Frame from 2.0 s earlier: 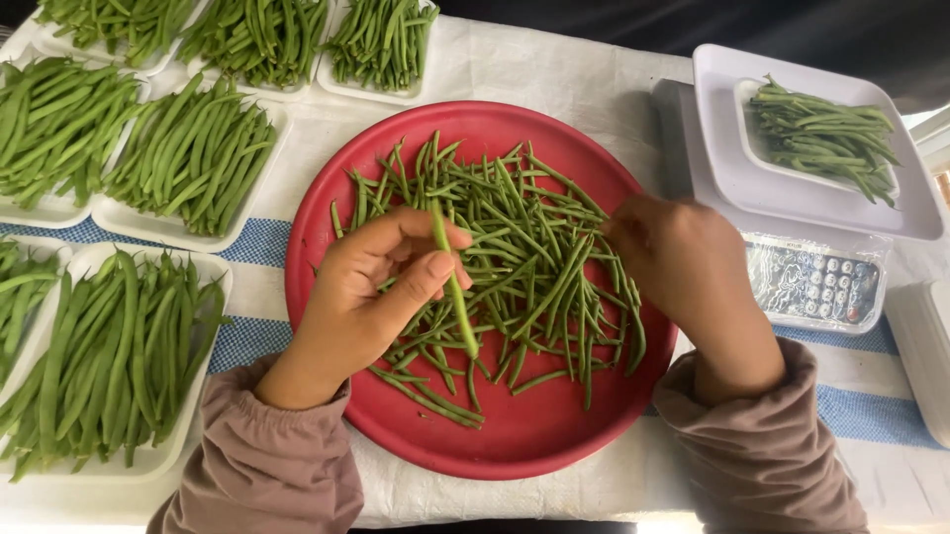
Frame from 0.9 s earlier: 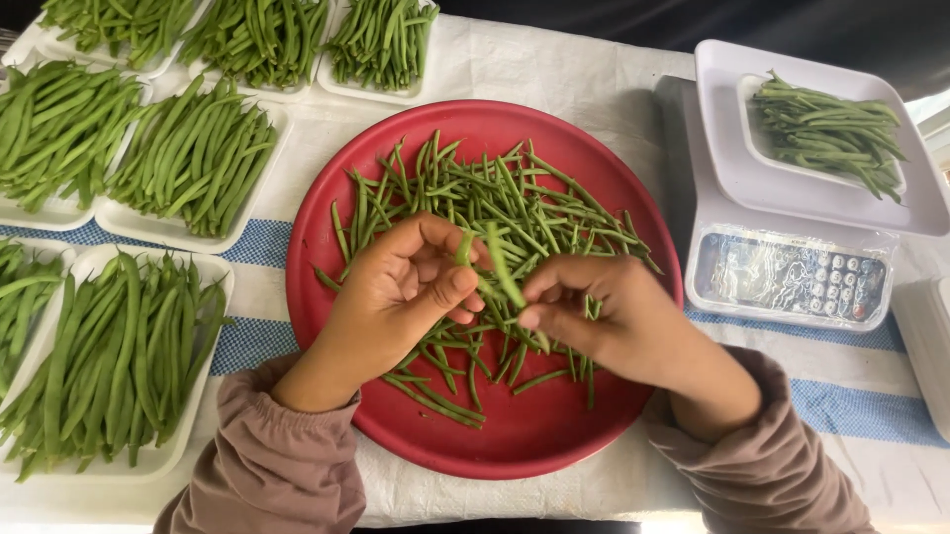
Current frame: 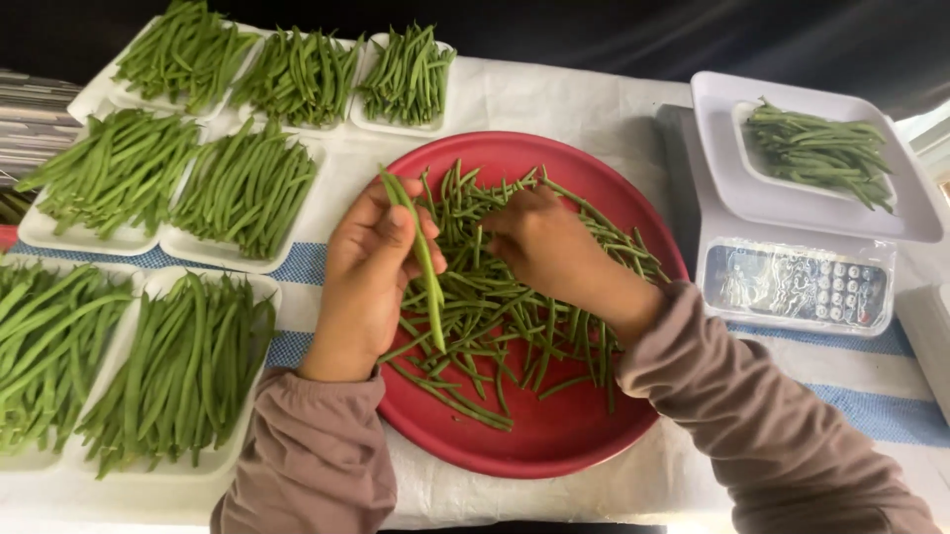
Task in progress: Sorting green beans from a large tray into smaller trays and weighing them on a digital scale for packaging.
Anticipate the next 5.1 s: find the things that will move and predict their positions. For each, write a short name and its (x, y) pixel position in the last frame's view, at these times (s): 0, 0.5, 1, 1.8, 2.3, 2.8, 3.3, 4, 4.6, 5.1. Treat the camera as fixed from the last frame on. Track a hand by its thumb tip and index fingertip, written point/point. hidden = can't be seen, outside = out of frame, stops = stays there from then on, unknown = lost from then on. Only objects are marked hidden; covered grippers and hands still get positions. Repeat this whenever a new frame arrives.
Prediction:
bunch of green beans: (422, 255) (463, 291) (446, 268) (414, 245) (448, 278) (438, 264) (450, 271) (466, 269) (433, 264) (432, 260)
left hand: (406, 210)/(420, 191) (457, 244)/(472, 238) (427, 225)/(445, 202) (388, 202)/(409, 182) (469, 249)/(479, 231) (439, 233)/(451, 210) (447, 235)/(460, 212) (467, 239)/(472, 210) (421, 227)/(441, 202) (417, 222)/(433, 197)
right hand: (489, 254)/(480, 238) (554, 275)/(571, 270) (491, 287)/(488, 267) (561, 197)/(559, 196) (455, 288)/(488, 281) (534, 196)/(541, 196) (543, 165)/(537, 161) (477, 239)/(477, 217) (500, 255)/(501, 231) (550, 214)/(552, 187)

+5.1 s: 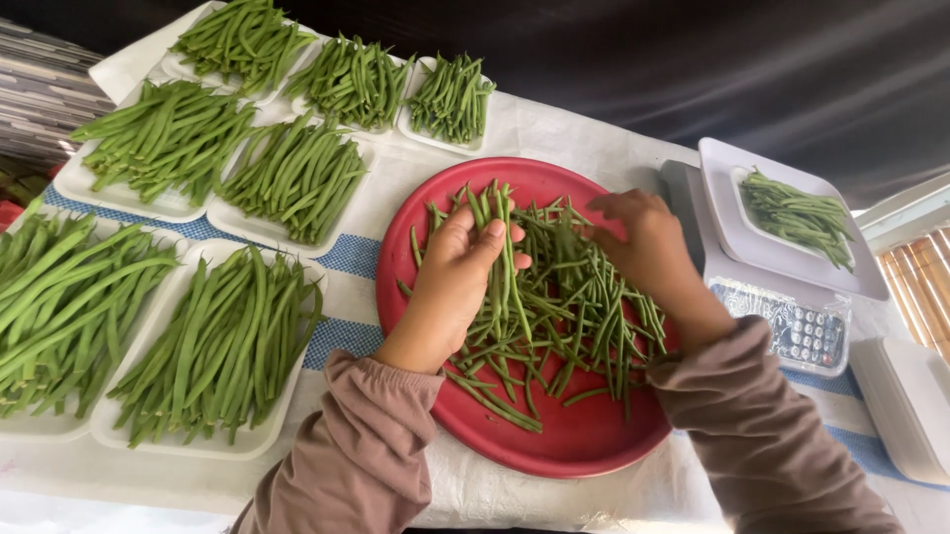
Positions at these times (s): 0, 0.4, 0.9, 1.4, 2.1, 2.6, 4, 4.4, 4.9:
bunch of green beans: (502, 261) (505, 260) (513, 262) (518, 275) (526, 283) (540, 291) (563, 302) (566, 317) (558, 319)
left hand: (498, 224)/(507, 204) (503, 226)/(513, 209) (513, 237)/(523, 222) (510, 238)/(521, 225) (521, 242)/(532, 231) (539, 263)/(548, 252) (565, 285)/(560, 265) (562, 295)/(566, 289) (550, 284)/(552, 276)
right hand: (588, 237)/(591, 214) (626, 291)/(613, 282) (651, 273)/(645, 265) (556, 304)/(557, 282) (602, 284)/(592, 273) (626, 304)/(623, 291) (575, 335)/(585, 294) (600, 310)/(593, 318) (617, 285)/(616, 283)

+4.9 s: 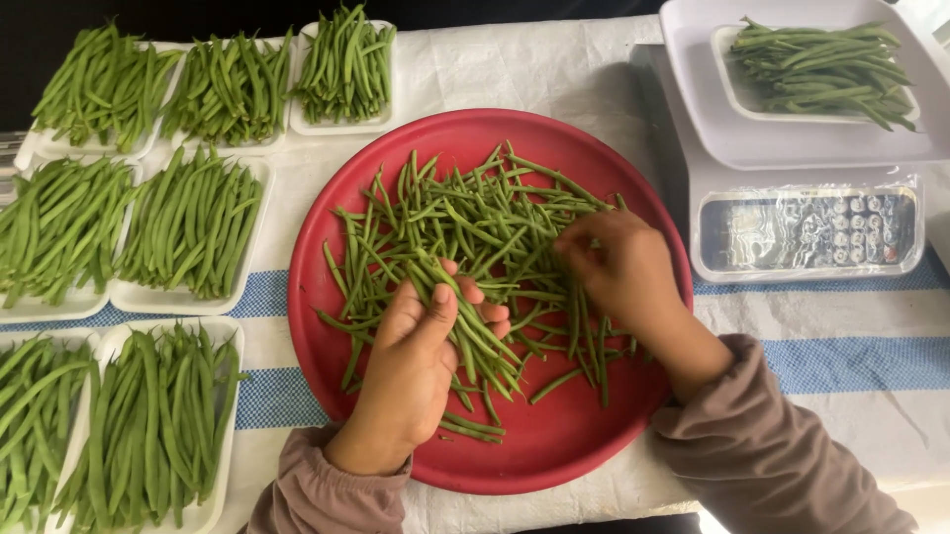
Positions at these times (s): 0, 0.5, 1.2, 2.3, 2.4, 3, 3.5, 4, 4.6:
bunch of green beans: (469, 326) (476, 331) (481, 334) (485, 341) (477, 334) (502, 354) (659, 200) (863, 49) hidden
left hand: (446, 289)/(456, 274) (464, 296)/(477, 279) (470, 299)/(484, 282) (487, 310)/(497, 281) (478, 313)/(488, 285) (517, 362)/(521, 338) (506, 374)/(473, 281) (510, 393)/(506, 339) (503, 381)/(509, 353)
right hand: (562, 248)/(561, 246) (544, 268)/(545, 268) (543, 271)/(547, 272) (523, 320)/(496, 293) (517, 330)/(488, 284) (521, 397)/(501, 418) (705, 222)/(681, 192) (840, 55)/(854, 24) (897, 43)/(821, 12)

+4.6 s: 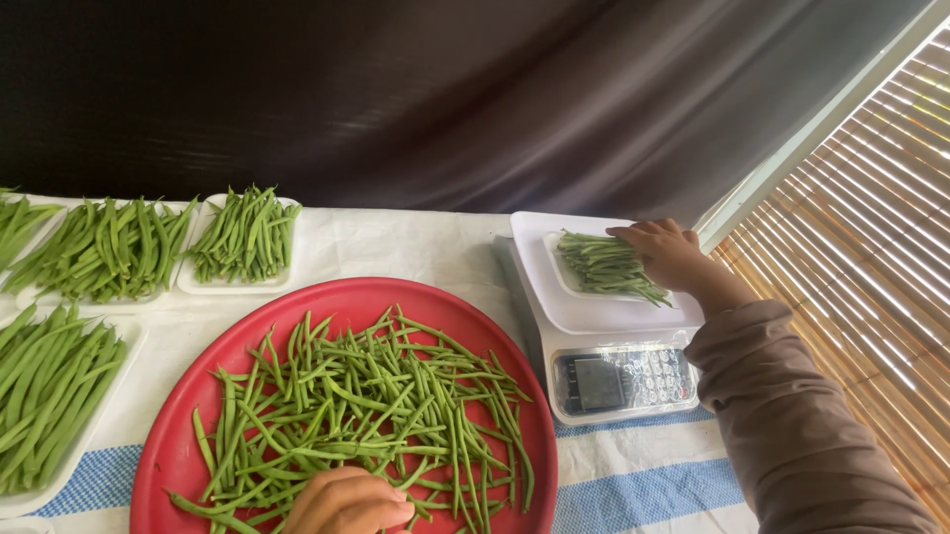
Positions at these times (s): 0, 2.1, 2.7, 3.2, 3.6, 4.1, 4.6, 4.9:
handful of loose green beans: hidden hidden hidden (376, 397) (403, 369) hidden hidden hidden
right hand: (650, 254)/(608, 231) outside (471, 448)/(462, 450) (360, 441)/(361, 363) (395, 397)/(387, 330) (457, 367)/(447, 306) (373, 428)/(356, 415) (351, 413)/(343, 406)

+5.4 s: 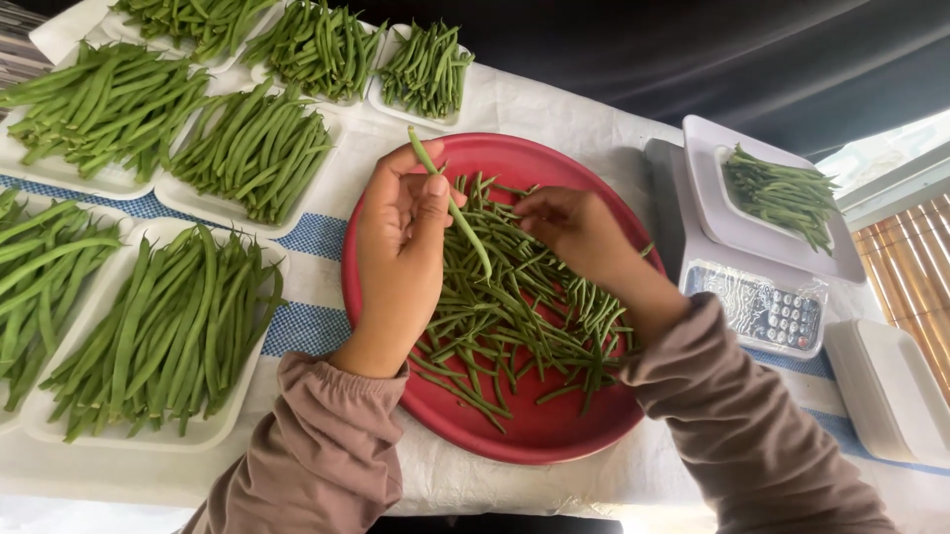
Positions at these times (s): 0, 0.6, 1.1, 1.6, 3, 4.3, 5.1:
small bunch of green beans: (451, 205) (467, 229) (520, 250) (521, 252) (491, 251) (506, 278) (516, 287)
left hand: (440, 179)/(445, 153) (466, 191)/(474, 180) (524, 231)/(528, 223) (532, 238)/(536, 221) (498, 220)/(510, 208) (510, 239)/(531, 243) (529, 257)/(547, 253)
right hand: (522, 226)/(509, 212) (534, 184)/(534, 174) (543, 208)/(547, 193) (541, 200)/(540, 170) (625, 210)/(607, 207) (593, 255)/(591, 251) (545, 248)/(532, 248)

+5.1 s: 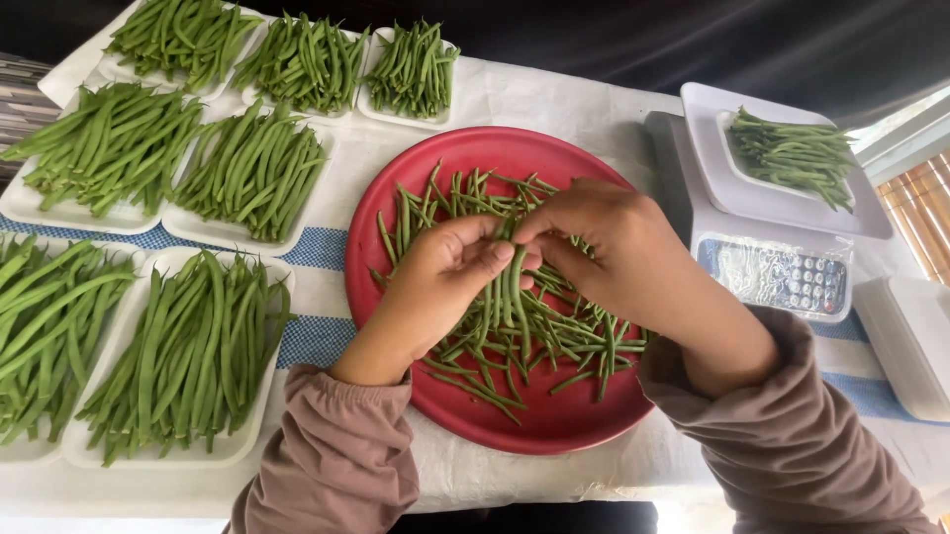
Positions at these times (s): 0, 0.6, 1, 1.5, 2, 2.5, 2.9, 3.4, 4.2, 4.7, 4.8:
small bunch of green beans: (506, 282) (429, 218) (421, 215) (409, 209) (425, 214) (451, 234) (458, 240) (491, 264) (519, 284) (505, 303) (501, 300)
handful of loose green beans: hidden hidden (538, 251) (597, 193) hidden hidden hidden hidden hidden hidden hidden
left hand: (517, 250)/(537, 244) (413, 181)/(423, 149) (403, 177)/(414, 146) (390, 173)/(402, 142) (407, 179)/(420, 152) (439, 195)/(453, 170) (445, 197)/(460, 177) (486, 217)/(494, 200) (506, 253)/(517, 238) (502, 264)/(507, 250) (496, 262)/(502, 249)
right hand: (530, 240)/(516, 241) (482, 369)/(465, 261) (555, 262)/(535, 235) (622, 204)/(612, 169) (615, 186)/(606, 169) (521, 258)/(521, 250) (527, 257)/(528, 248) (521, 279)/(507, 280) (567, 281)/(557, 278) (630, 274)/(646, 276) (624, 274)/(645, 276)

